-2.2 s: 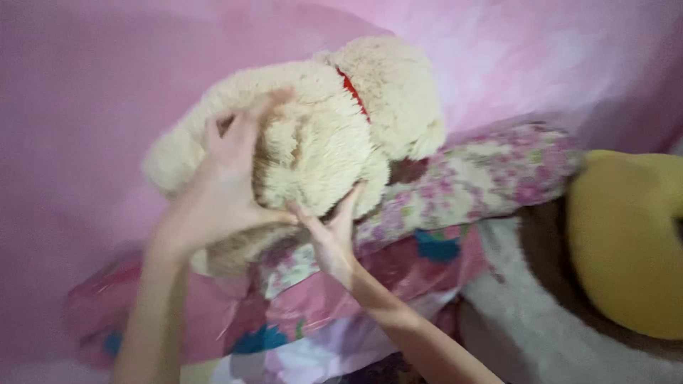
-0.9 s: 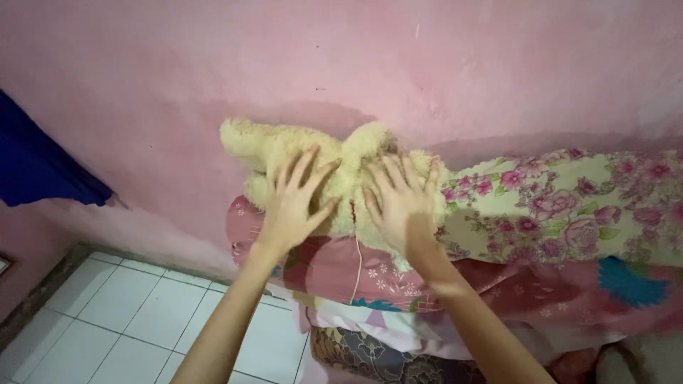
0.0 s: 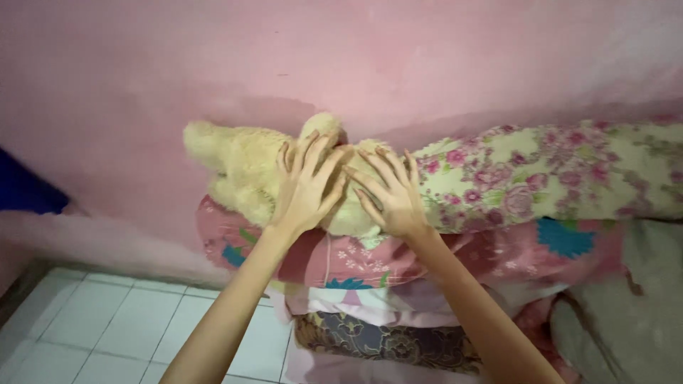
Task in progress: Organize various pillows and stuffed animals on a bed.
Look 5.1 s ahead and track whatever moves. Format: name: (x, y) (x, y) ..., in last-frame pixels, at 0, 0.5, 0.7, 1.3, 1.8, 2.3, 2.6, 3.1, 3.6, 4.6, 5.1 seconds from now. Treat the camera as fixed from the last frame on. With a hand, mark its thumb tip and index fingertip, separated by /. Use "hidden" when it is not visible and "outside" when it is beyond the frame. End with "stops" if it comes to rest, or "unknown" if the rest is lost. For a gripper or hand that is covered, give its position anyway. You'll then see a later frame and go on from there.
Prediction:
cream teddy bear with red heart: (297, 179) (511, 174) (511, 174) (511, 174) (511, 174) hidden hidden hidden hidden hidden hidden
brown and white cow plush: (624, 309) (624, 309) (624, 309) (624, 309) (624, 309) outside outside outside outside outside outside
left hand: (345, 180)/(342, 147) outside outside outside outside outside outside outside outside outside outside
right hand: (359, 190)/(349, 169) outside outside outside (667, 158)/outside outside outside outside outside unknown

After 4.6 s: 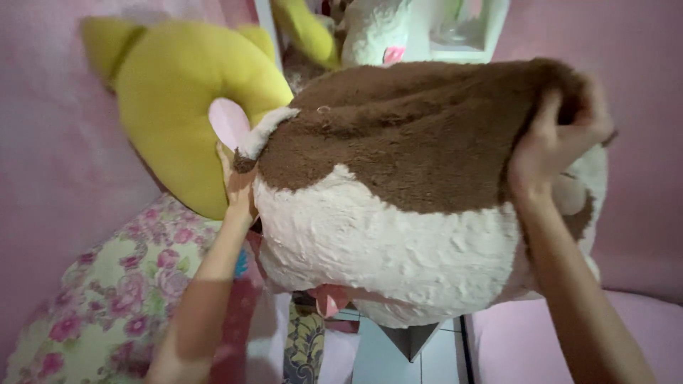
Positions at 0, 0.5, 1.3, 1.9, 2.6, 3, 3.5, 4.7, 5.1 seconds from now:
yellow neck pillow with ears: (192, 107) (408, 158) (393, 136) stops
brown and white cow plush: (416, 192) (553, 285) (593, 312) (604, 317) (524, 285) (532, 291) (541, 285) (542, 297) (542, 297)
left hand: (268, 171)/(263, 143) (437, 195)/(438, 174) (662, 279)/(668, 244) outside/(682, 219) (666, 252)/(646, 248) (622, 250)/(613, 244) (594, 239)/(585, 235) (584, 251)/(593, 242) (588, 253)/(598, 243)
right hand: (557, 90)/(545, 84) outside outside outside (654, 290)/outside (628, 290)/(634, 286) (622, 268)/(620, 262) (594, 279)/(593, 272) (604, 271)/(598, 263)

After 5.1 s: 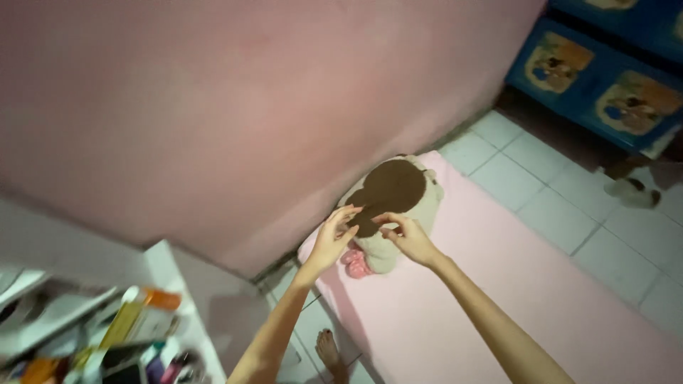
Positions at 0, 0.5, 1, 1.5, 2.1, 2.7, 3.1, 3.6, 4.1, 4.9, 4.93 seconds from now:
left hand: (357, 228)/(359, 209) (229, 317)/(231, 296) outside unknown
right hand: (381, 230)/(374, 221) (253, 306)/(248, 299) outside outside outside outside unknown

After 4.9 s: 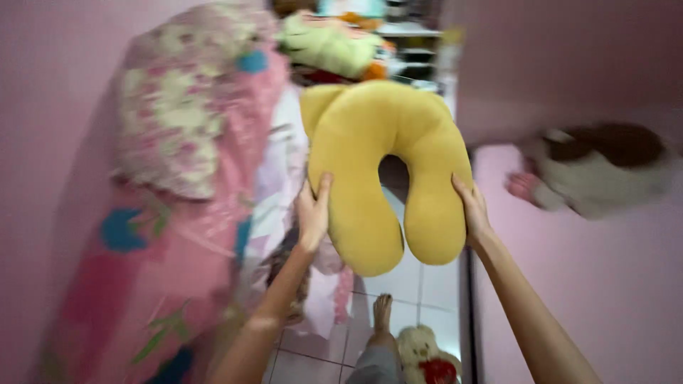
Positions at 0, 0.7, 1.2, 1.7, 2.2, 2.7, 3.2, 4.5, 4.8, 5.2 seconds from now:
cream teddy bear with red heart: (429, 361) (429, 361) (429, 361) (429, 361) (429, 361) (449, 379) outside outside outside hidden
yellow neck pillow with ears: (386, 165) (578, 359) outside stops
left hand: (326, 177)/(318, 169) (566, 301)/(561, 278) (532, 368)/(541, 353) (480, 379)/(494, 372) outside/(467, 368) (457, 382)/(456, 377) outside (583, 371)/(605, 350) (458, 230)/(471, 213) (313, 143)/(323, 130)
right hand: (455, 176)/(448, 172) outside outside outside outside outside outside outside (498, 254)/(493, 240) (359, 163)/(355, 154)

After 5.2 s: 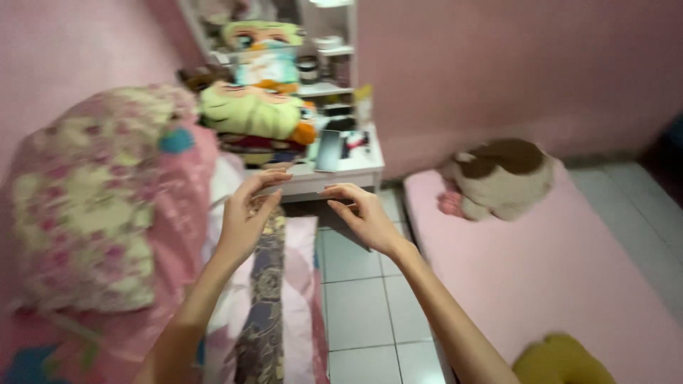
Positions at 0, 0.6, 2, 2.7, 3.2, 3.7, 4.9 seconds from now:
folded cartoon-face blanket: (256, 112) (256, 112) (263, 106) (250, 103) (300, 137) (378, 155) (505, 150)
left hand: (279, 193)/(287, 178) (202, 192)/(208, 177) (210, 121)/(212, 115) (231, 119)/(244, 110) (265, 136)/(281, 131) (341, 146)/(352, 149) (507, 107)/(498, 111)
right hand: (331, 204)/(324, 196) (269, 178)/(252, 172) (277, 135)/(263, 104) (280, 93)/(250, 70) (344, 56)/(342, 53) (416, 110)/(401, 119) (558, 121)/(550, 130)

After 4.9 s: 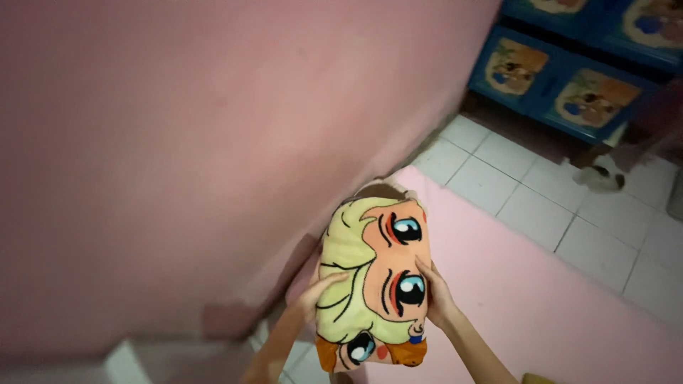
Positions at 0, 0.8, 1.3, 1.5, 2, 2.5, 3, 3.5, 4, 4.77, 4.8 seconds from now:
folded cartoon-face blanket: (374, 279) (367, 213) (365, 219) stops
left hand: (346, 273)/(336, 255) (350, 229)/(346, 210) (347, 264)/(343, 239) (346, 291)/(339, 260) outside outside outside outside outside outside/(309, 365) outside/(318, 355)
right hand: (419, 259)/(411, 253) (398, 245)/(413, 244) (420, 252)/(415, 244) (431, 273)/(419, 262) (347, 337)/(328, 318) outside outside outside outside (443, 335)/(408, 331) (454, 332)/(418, 327)

